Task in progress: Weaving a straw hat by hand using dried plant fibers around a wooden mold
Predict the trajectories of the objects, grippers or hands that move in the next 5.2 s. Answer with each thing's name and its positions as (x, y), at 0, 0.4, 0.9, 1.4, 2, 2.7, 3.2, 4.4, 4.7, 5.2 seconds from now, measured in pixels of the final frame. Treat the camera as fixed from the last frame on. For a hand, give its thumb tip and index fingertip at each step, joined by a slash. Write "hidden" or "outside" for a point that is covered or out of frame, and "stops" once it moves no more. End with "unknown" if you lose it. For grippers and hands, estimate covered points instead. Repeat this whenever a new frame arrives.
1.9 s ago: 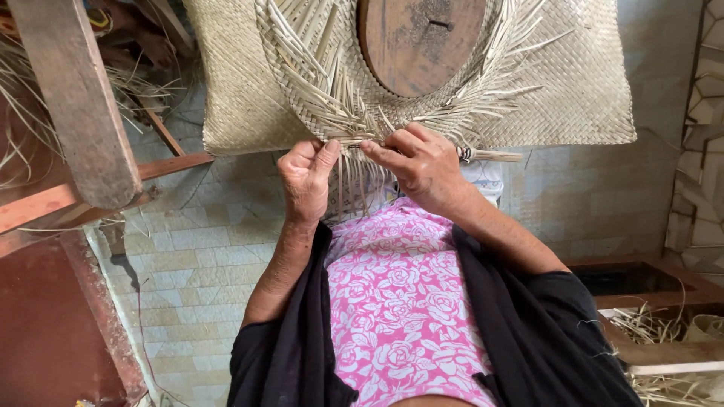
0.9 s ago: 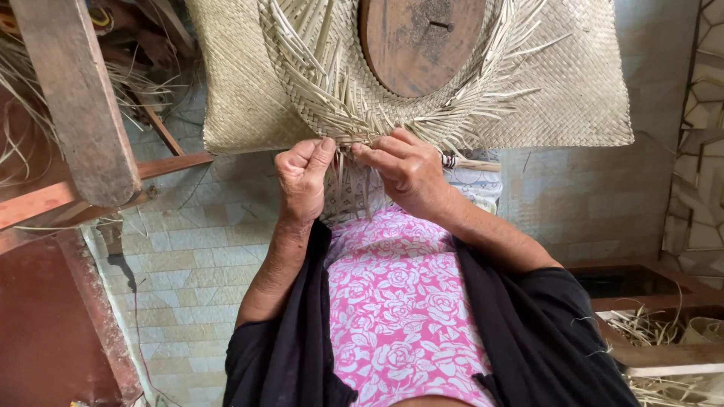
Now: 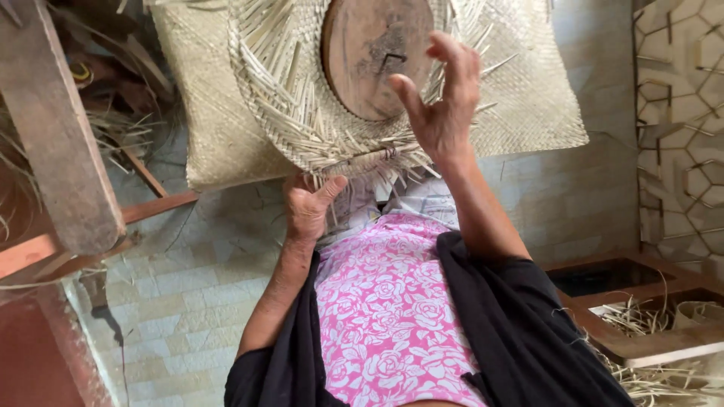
oval wooden hat mold: (379, 52) (378, 46) (375, 48) (370, 63) stops
wooden-handled weaving needle: (373, 158) (375, 160) (366, 163) (380, 166) (403, 172) (340, 161) (345, 160) (425, 169) (419, 176) (435, 178)
left hand: (343, 185)/(322, 154) (327, 169)/(325, 173) (320, 165)/(315, 176) (270, 151)/(274, 144) (285, 168)/(294, 167) (300, 165)/(288, 163) (296, 162)/(287, 157) (299, 158)/(284, 185) (308, 163)/(298, 169) (296, 155)/(293, 170)
right hand: (392, 74)/(427, 34) (385, 42)/(397, 65) (384, 36)/(404, 62) (328, 165)/(320, 159) (331, 160)/(313, 165) (327, 162)/(318, 162) (330, 164)/(322, 164) (356, 156)/(309, 153) (353, 164)/(308, 155) (371, 165)/(331, 159)

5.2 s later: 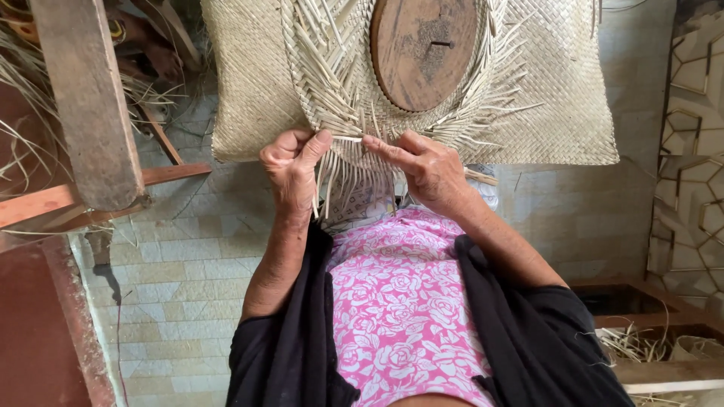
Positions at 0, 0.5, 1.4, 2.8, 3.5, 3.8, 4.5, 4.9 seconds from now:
wooden-handled weaving needle: (466, 173) (430, 145) (478, 173) (449, 161) (452, 143) (396, 149) stops
left hand: (331, 131)/(325, 146) (328, 134)/(324, 141) (309, 123)/(318, 150) (317, 127)/(326, 157) (328, 142)/(334, 150) (330, 149)/(334, 153) (332, 213)/(333, 211) (338, 156)/(327, 150)
right hand: (403, 153)/(365, 140) (439, 102)/(430, 87) (398, 143)/(377, 131) (376, 146)/(346, 142) (379, 140)/(351, 147) (364, 144)/(347, 147) (364, 149)/(354, 148) (364, 150)/(354, 147)

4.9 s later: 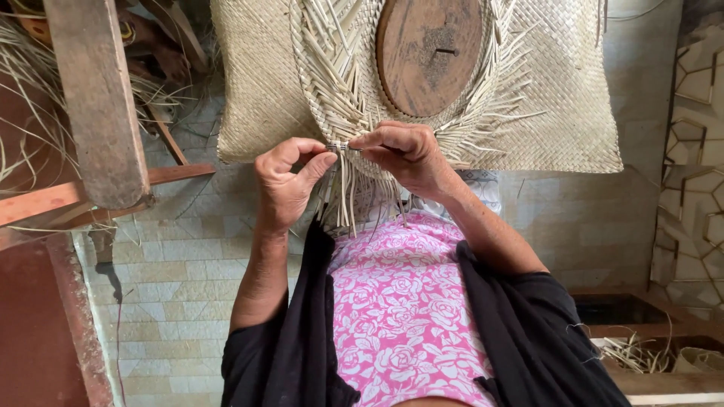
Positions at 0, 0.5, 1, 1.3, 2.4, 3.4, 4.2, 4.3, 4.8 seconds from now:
woven straw hat: (368, 97) (368, 99) (366, 98) (366, 98) (365, 98) (363, 95) (343, 90) (348, 90) (365, 98)
wooden-handled weaving needle: (393, 150) (393, 151) (401, 156) (449, 166) (479, 194) (457, 171) (437, 159) (438, 160) (442, 172)
left hand: (338, 157)/(328, 150) (336, 153)/(327, 149) (341, 141)/(338, 140) (334, 143)/(319, 136) (334, 144)/(329, 154) (328, 137)/(328, 154) (321, 138)/(318, 148) (321, 138)/(317, 150) (340, 139)/(338, 157)
right hand: (364, 151)/(354, 147) (364, 154)/(355, 147) (362, 153)/(350, 148) (372, 149)/(346, 143) (423, 167)/(387, 147) (381, 158)/(349, 146) (368, 154)/(345, 151) (367, 153)/(346, 150) (374, 158)/(350, 152)

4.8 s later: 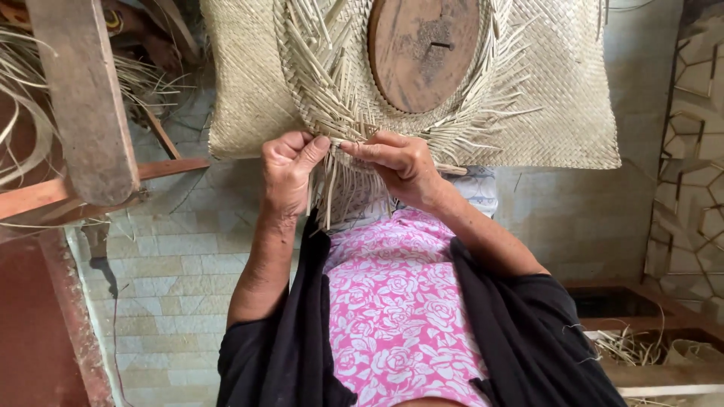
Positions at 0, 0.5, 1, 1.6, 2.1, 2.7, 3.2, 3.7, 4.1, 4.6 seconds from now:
wooden-handled weaving needle: (438, 168) (436, 181) (399, 154) (439, 165) (396, 153) (396, 153) (444, 166) (443, 164) (460, 171) (462, 182)
left hand: (333, 135)/(331, 154) (317, 135)/(324, 152) (326, 154)/(333, 157) (327, 156)/(331, 152) (335, 159)/(325, 154) (330, 153)/(325, 150) (336, 158)/(338, 155) (334, 152)/(317, 175) (326, 145)/(318, 172) (341, 149)/(331, 158)
right hand: (368, 154)/(343, 148) (364, 155)/(339, 149) (360, 150)/(345, 150) (358, 155)/(349, 147) (363, 156)/(354, 147) (361, 158)/(356, 150) (360, 158)/(352, 151) (361, 153)/(344, 150) (395, 154)/(354, 140) (405, 162)/(363, 147)

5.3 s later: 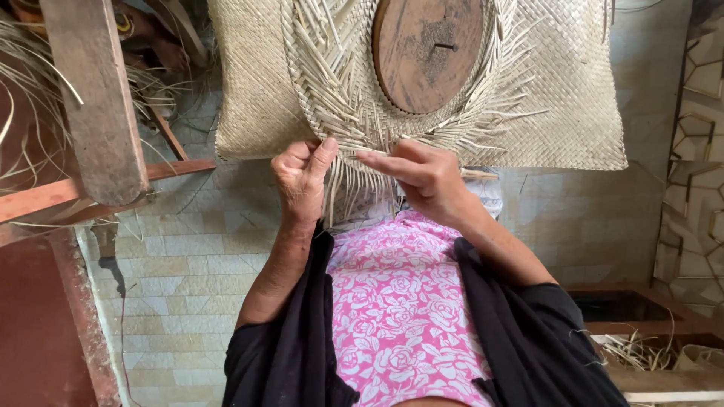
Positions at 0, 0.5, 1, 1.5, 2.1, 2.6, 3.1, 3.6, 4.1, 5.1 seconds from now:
wooden-handled weaving needle: (462, 173) (458, 174) (444, 170) (449, 181) (444, 163) (445, 165) (446, 165) (446, 166) (447, 166) (453, 178)
left hand: (335, 141)/(334, 155) (336, 142)/(334, 160) (341, 139)/(341, 154) (327, 142)/(333, 157) (334, 154)/(342, 159) (332, 158)/(335, 153) (340, 172)/(333, 166) (340, 157)/(329, 152) (347, 158)/(336, 151) (351, 154)/(339, 165)
right hand: (392, 159)/(360, 156) (390, 160)/(350, 149) (376, 158)/(353, 155) (377, 161)/(348, 154) (362, 155)/(347, 157) (362, 159)/(356, 154) (364, 160)/(359, 152) (363, 161)/(359, 153) (367, 159)/(353, 154) (389, 163)/(352, 148)

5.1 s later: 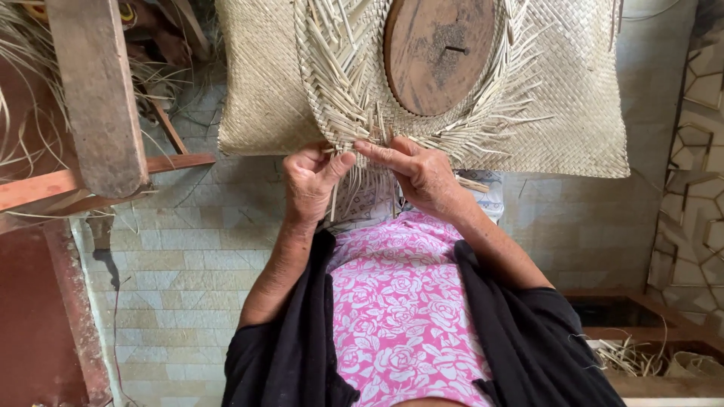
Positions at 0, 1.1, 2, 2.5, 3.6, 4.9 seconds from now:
wooden-handled weaving needle: (458, 180) (460, 175) (450, 171) (456, 174) (405, 154) (406, 153)
left hand: (357, 152)/(344, 163) (343, 146)/(341, 164) (341, 141)/(344, 160) (337, 141)/(342, 161) (347, 156)/(349, 155) (339, 193)/(337, 189)
right hand: (394, 163)/(358, 146) (396, 158)/(359, 150) (379, 158)/(359, 154) (385, 155)/(355, 150) (373, 159)/(366, 155) (370, 157)/(364, 150)

